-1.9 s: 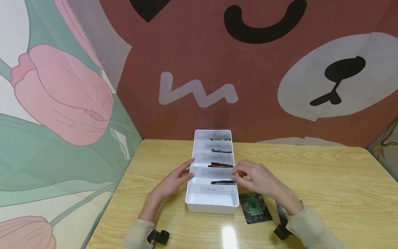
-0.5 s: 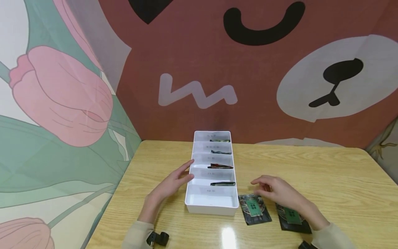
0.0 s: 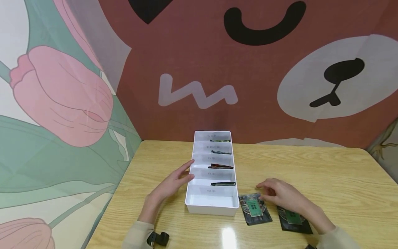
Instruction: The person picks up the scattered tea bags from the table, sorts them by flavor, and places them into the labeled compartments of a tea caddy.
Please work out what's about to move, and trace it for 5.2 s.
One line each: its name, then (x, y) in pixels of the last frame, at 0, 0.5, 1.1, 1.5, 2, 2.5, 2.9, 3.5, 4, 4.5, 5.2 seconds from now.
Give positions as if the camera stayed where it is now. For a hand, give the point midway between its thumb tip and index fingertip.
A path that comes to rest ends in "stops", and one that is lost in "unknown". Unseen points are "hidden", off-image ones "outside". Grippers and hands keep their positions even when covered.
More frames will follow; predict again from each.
black tea bag with green label: (255, 208) (254, 207) (256, 206) (257, 203) (258, 191) (249, 188) (240, 186) (220, 196) (219, 197) (218, 197) (218, 190)
right hand: (259, 193) (261, 198) (264, 194) (266, 193) (269, 186) (260, 182) (254, 183) (234, 193) (232, 192) (231, 195) (233, 195)

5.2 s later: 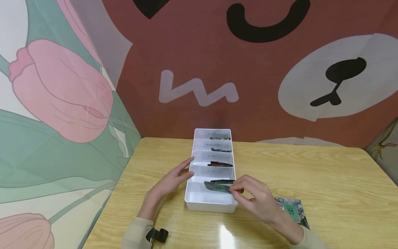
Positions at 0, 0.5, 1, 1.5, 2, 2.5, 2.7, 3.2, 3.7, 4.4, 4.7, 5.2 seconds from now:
black tea bag with green label: (218, 187) (217, 201) stops
black tea bag with green label: (292, 214) (292, 214) (292, 214) (292, 214) (292, 214) (292, 214) (292, 214) (292, 214) (292, 213) (288, 205) (286, 200) (269, 192)
right hand: (233, 193) (229, 202) (234, 202) (249, 194) (267, 190) (280, 190) (285, 192) (294, 202) (295, 207) (294, 196) (293, 191) (278, 186)

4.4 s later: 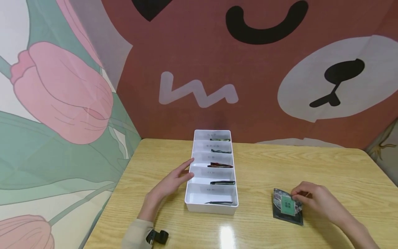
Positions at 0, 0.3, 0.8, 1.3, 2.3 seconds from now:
black tea bag with green label: (288, 206) (285, 201) (269, 192) (246, 183) (215, 193)
right hand: (294, 197) (293, 192) (278, 187) (255, 181) (223, 193)

